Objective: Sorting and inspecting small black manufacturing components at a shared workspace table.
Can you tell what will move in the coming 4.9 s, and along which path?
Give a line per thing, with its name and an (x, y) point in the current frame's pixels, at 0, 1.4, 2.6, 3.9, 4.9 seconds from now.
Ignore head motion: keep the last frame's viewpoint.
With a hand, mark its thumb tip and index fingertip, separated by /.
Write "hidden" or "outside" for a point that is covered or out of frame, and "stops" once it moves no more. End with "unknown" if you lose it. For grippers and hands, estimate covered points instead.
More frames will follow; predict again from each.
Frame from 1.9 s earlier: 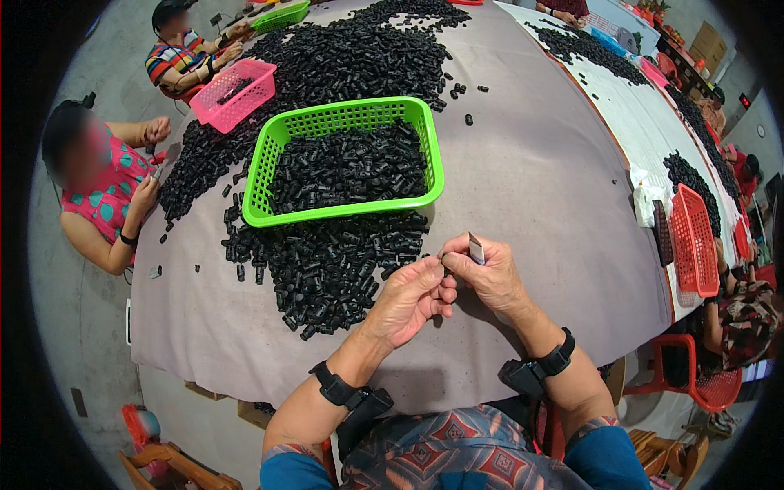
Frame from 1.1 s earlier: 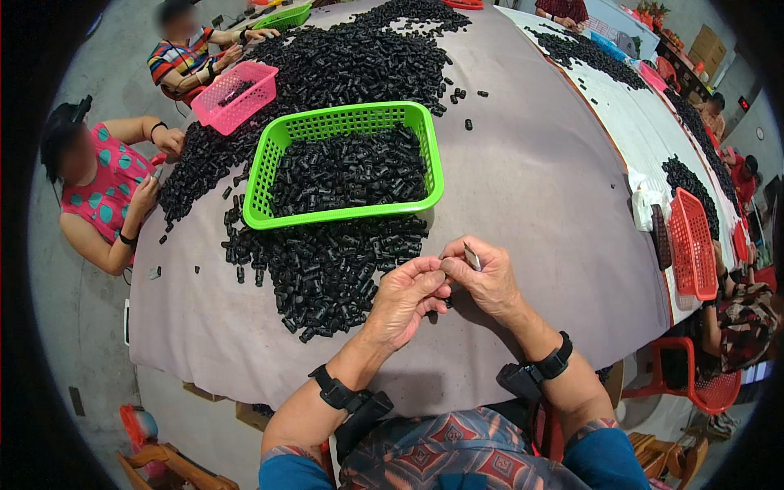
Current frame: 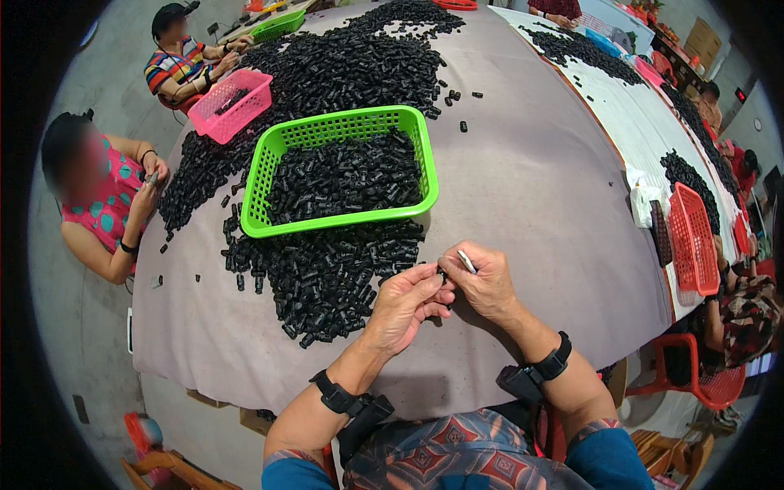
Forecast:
small utility knife: (467, 262) (452, 182) (462, 249) (461, 255) (471, 245)
left hand: (436, 278)/(446, 270) (406, 256)/(437, 272) (409, 256)/(419, 253) (421, 266)/(437, 272) (429, 271)/(433, 262)
right hand: (442, 263)/(446, 267) (421, 197)/(429, 192) (435, 262)/(432, 255) (434, 270)/(427, 267) (442, 252)/(444, 257)

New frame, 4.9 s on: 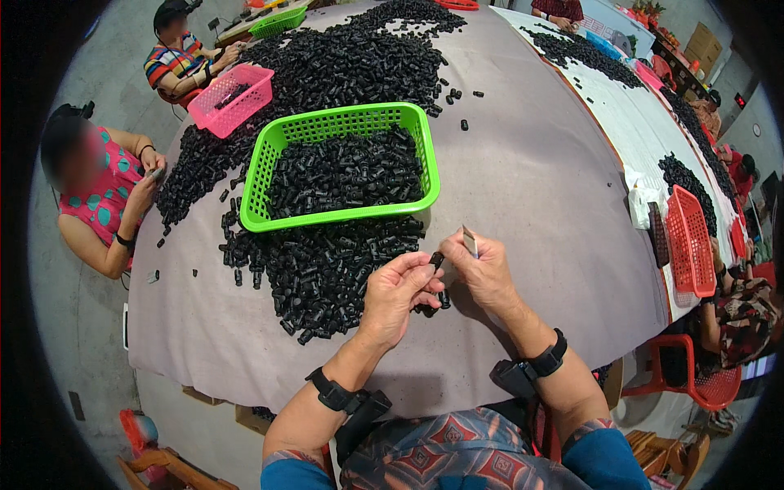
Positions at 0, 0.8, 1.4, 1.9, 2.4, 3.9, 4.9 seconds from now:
small utility knife: (470, 243) (465, 246) (446, 164) (451, 296) (459, 250) (453, 252) (445, 258)
left hand: (429, 268)/(432, 259) (420, 264)/(433, 259) (398, 246)/(422, 255) (403, 250)/(421, 259) (420, 260)/(430, 257) (419, 263)/(429, 263) (411, 255)/(423, 256)
right hand: (442, 249)/(443, 255) (441, 252)/(436, 255) (415, 169)/(421, 166) (448, 307)/(451, 295) (436, 264)/(445, 263) (427, 256)/(429, 257) (432, 257)/(435, 253)

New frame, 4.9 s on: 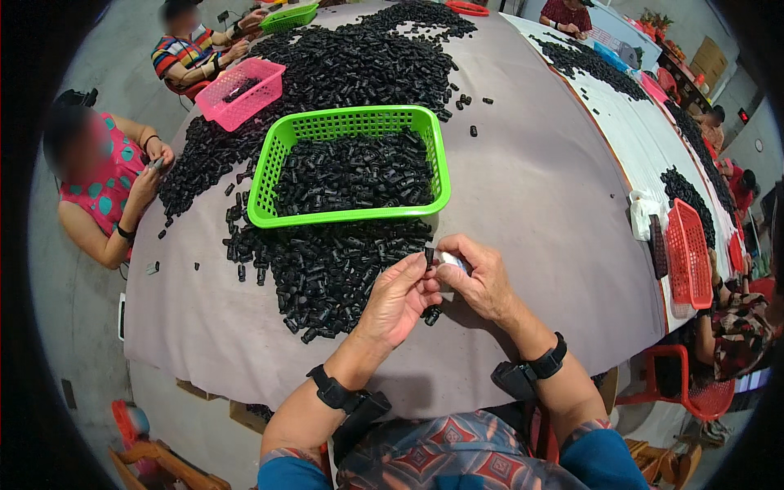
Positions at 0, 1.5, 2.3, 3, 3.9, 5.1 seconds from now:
small utility knife: (453, 262) (448, 264) (471, 229) (468, 249) (454, 282) (453, 258)
left hand: (420, 258)/(431, 260) (415, 256)/(425, 261) (418, 255)/(429, 259) (429, 264)/(439, 268) (386, 240)/(402, 252) (422, 259)/(424, 254)
right hand: (441, 261)/(443, 258) (440, 269)/(442, 265) (471, 235)/(469, 241) (444, 254)/(439, 261) (436, 293)/(446, 282) (435, 258)/(437, 263)

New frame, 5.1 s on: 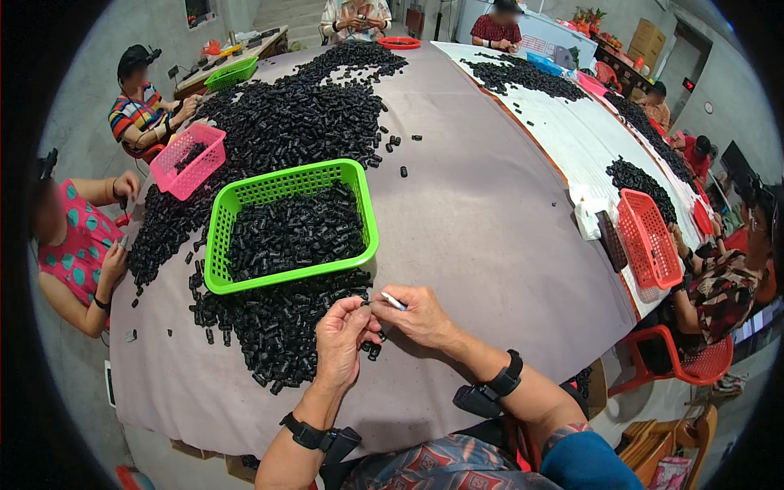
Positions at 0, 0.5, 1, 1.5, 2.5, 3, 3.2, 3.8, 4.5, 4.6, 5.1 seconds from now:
small utility knife: (393, 301) (395, 303) (401, 295) (402, 297) (407, 288) (406, 291) (408, 288) (405, 290) (403, 291) (405, 290) (386, 253)
small black plastic component: (366, 304) (366, 308) (370, 303) (371, 305) (383, 313) (379, 309) (381, 309) (376, 303) (376, 306) (378, 305) hidden
left hand: (363, 307)/(365, 301) (365, 314)/(367, 303) (369, 310)/(370, 297) (367, 308)/(375, 303) (375, 313)/(385, 314) (370, 311)/(383, 312) (372, 312)/(385, 312) (367, 310)/(378, 308) (369, 309)/(380, 309) (367, 307)/(379, 310) (322, 293)/(344, 299)
right hand: (376, 304)/(379, 308) (377, 307)/(383, 314) (380, 301)/(382, 310) (378, 307)/(373, 299) (383, 298)/(381, 306) (382, 306)/(375, 304) (383, 304)/(378, 303) (381, 302)/(378, 300) (380, 302)/(378, 304) (379, 303)/(378, 303) (362, 268)/(368, 262)

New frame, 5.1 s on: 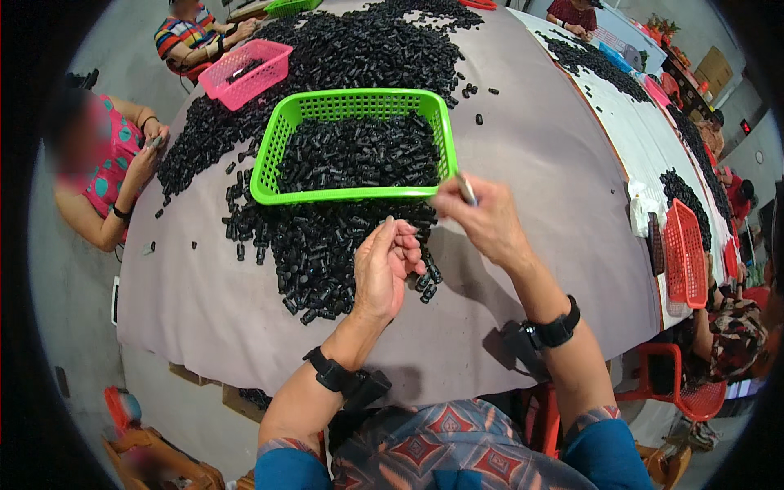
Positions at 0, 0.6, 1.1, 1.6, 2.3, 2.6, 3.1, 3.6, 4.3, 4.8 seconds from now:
small utility knife: (467, 190) (450, 261) (481, 240) (481, 238) (478, 242) (478, 241) (473, 247) (478, 243) (484, 234) (483, 239)
left hand: (386, 219)/(409, 230) (388, 219)/(406, 231) (440, 250)/(445, 247) (438, 251)/(448, 249) (436, 250)/(449, 251) (437, 252)/(450, 253) (435, 252)/(445, 249) (441, 255)/(449, 252) stops
right hand: (440, 200)/(445, 195) (449, 273)/(444, 256) (452, 248)/(449, 243) (452, 243)/(450, 246) (447, 251)/(448, 246) (452, 244)/(451, 247) (443, 254)/(449, 246) (452, 243)/(454, 246) (460, 237)/(451, 243) (455, 247)/(448, 244)

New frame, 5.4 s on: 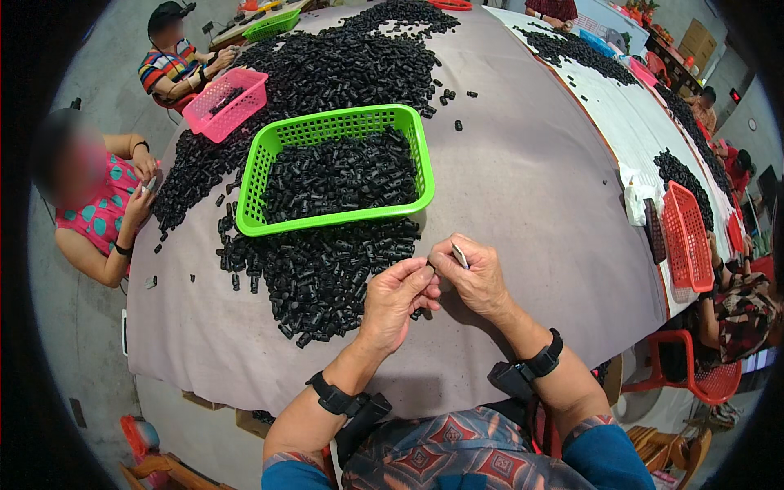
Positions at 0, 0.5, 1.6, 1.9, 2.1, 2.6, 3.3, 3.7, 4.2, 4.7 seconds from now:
small utility knife: (459, 255) (460, 253) (462, 248) (444, 260) (442, 264) (443, 265) (447, 265) (445, 268) (443, 267) (459, 254)
left hand: (424, 269)/(433, 264) (414, 263)/(426, 262) (419, 264)/(431, 264) (410, 260)/(425, 258) (410, 258)/(424, 259) (412, 260)/(426, 261) (414, 261)/(424, 262) (414, 261)/(423, 263) (414, 261)/(421, 263) (423, 266)/(435, 268)
right hand: (435, 257)/(435, 261) (437, 253)/(435, 250) (435, 257)/(430, 256) (437, 263)/(436, 256) (432, 269)/(436, 267) (434, 273)/(439, 269) (436, 270)/(437, 269) (434, 272)/(436, 273) (436, 271)/(439, 269) (438, 262)/(440, 259)

